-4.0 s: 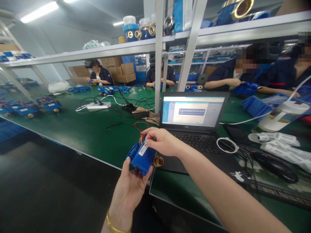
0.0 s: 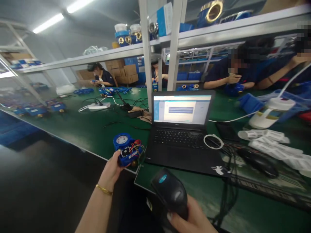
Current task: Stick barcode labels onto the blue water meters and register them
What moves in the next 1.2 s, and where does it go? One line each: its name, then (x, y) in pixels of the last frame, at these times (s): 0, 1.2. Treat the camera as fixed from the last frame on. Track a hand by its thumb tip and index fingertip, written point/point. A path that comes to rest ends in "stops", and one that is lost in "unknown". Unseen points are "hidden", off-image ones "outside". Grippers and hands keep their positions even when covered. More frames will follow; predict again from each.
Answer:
black barcode scanner: (170, 193) (142, 185)
left hand: (121, 151)/(124, 150) (129, 153)/(140, 149)
right hand: (170, 217)/(164, 202) (142, 205)/(135, 190)

